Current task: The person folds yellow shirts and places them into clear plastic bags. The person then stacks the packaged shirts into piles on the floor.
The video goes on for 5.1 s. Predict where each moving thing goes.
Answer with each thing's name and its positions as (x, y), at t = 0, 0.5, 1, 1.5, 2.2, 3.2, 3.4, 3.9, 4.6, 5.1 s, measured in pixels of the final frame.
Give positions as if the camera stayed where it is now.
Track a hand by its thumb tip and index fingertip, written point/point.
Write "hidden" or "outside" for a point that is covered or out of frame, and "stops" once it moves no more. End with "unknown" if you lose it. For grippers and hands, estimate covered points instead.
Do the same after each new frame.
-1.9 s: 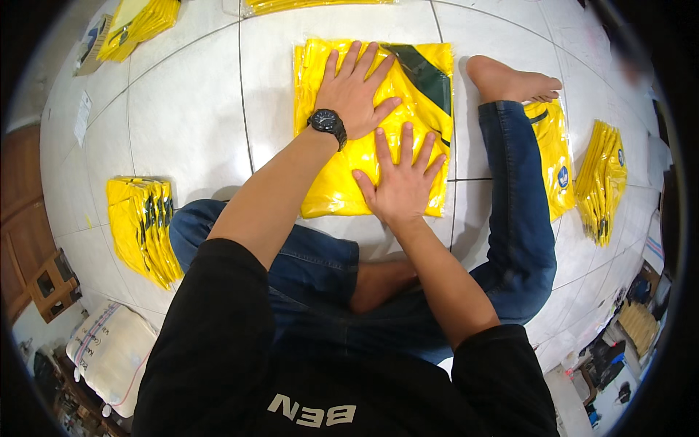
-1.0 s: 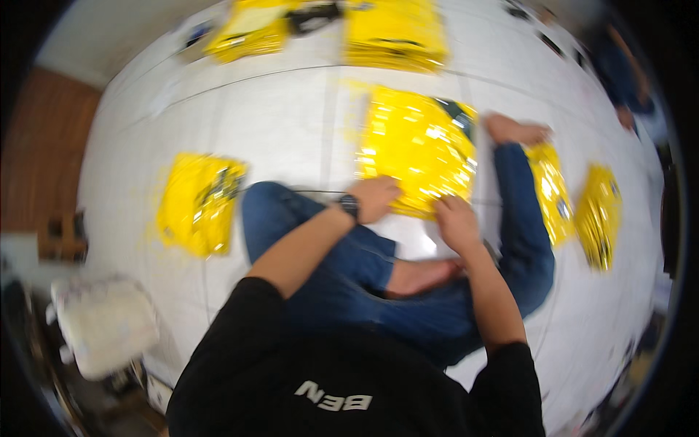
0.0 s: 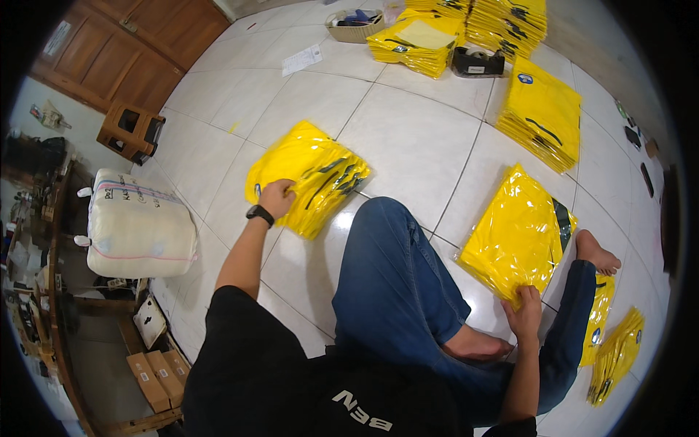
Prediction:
bagged yellow shirt with green trim: (295, 173) (334, 202) (554, 325) (526, 241) (515, 241) (520, 238) (520, 239) (523, 240) (562, 353) (564, 353)
left hand: (291, 192)/(292, 184) (212, 141)/(255, 121) (485, 212)/(487, 203) (488, 232)/(481, 207) (467, 220)/(458, 220) (482, 213)/(472, 214) (482, 212)/(471, 212) (479, 210)/(472, 202) (474, 218)/(468, 216) (474, 222)/(468, 221)
right hand: (506, 305)/(520, 291) (492, 282)/(532, 211) (564, 310)/(567, 290) (551, 284)/(550, 282) (526, 296)/(532, 296) (542, 282)/(541, 287) (544, 282)/(542, 288) (551, 287)/(552, 289) (577, 335)/(586, 329) (536, 288)/(538, 291)

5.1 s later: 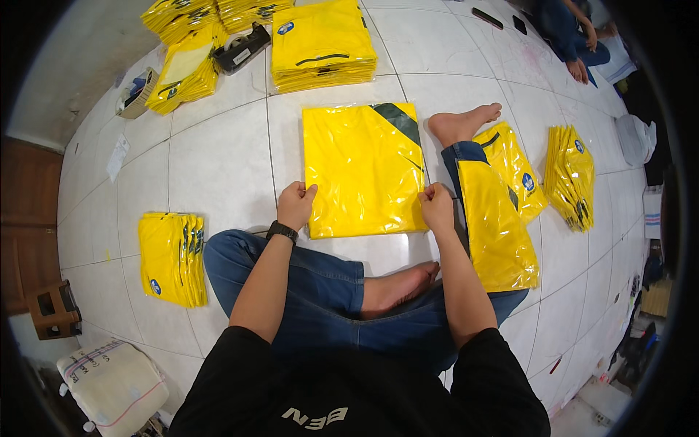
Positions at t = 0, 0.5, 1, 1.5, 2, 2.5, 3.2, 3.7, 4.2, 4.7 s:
left hand: (314, 187)/(310, 190) (308, 189)/(302, 187) (314, 185)/(299, 171) (368, 157)/(373, 135) unknown
right hand: (422, 192)/(427, 193) (417, 200)/(425, 191) (424, 195)/(435, 187) (361, 215)/(356, 204) (342, 233)/(340, 223) (383, 240)/(377, 227) (448, 239)/(440, 226) (433, 234)/(427, 225) (432, 229)/(430, 225) (425, 217)/(427, 217)

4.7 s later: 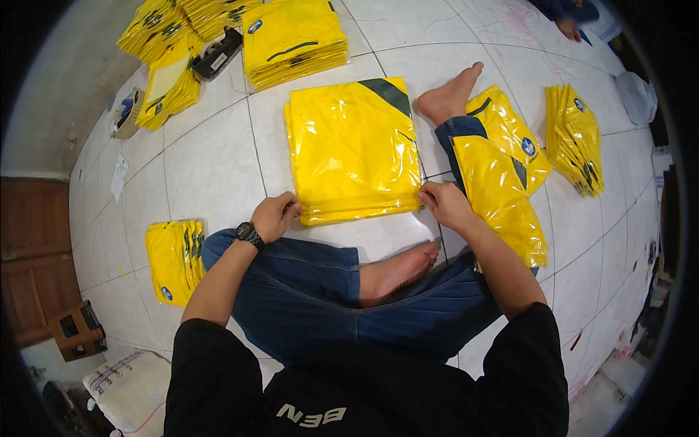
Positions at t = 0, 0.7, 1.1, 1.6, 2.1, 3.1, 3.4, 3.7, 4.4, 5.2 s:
bagged yellow shirt with green trim: (499, 201) (499, 201) (496, 201) (457, 157) (351, 146) (352, 150) (351, 151) (348, 150) (350, 144) (346, 148)
left hand: (298, 205)/(296, 206) (388, 224)/(380, 211) (478, 213)/(476, 210) (391, 117)/(388, 93) (298, 173)/(291, 167) (295, 177)/(291, 178) (294, 180)/(290, 179) (330, 195)/(327, 182) (350, 212)/(355, 199) (349, 219)/(354, 201)
right hand: (420, 196)/(423, 195) (532, 180)/(536, 178) (538, 219)/(527, 224) (525, 141)/(525, 118) (415, 169)/(422, 162) (414, 161)/(418, 159) (413, 165)/(416, 163) (406, 178)/(410, 164) (387, 209)/(377, 197) (383, 214)/(375, 197)

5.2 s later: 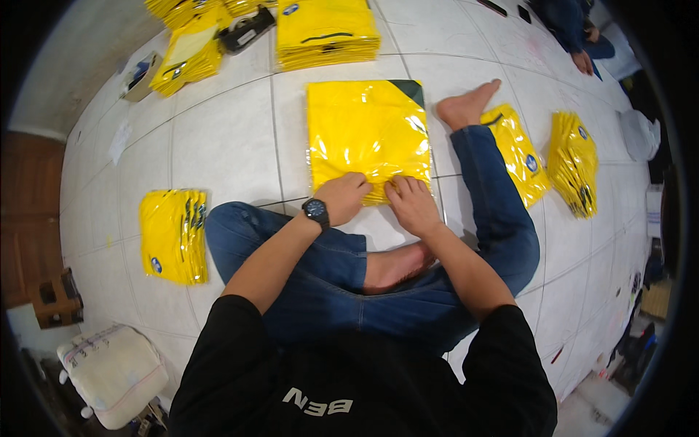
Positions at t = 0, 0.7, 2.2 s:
bagged yellow shirt with green trim: (168, 235) (166, 229) (276, 273)
left hand: (362, 205)/(369, 188) (193, 243)/(188, 241) (241, 334)/(242, 319)
right hand: (395, 205)/(391, 187) (420, 197)/(419, 173) (336, 272)/(327, 237)

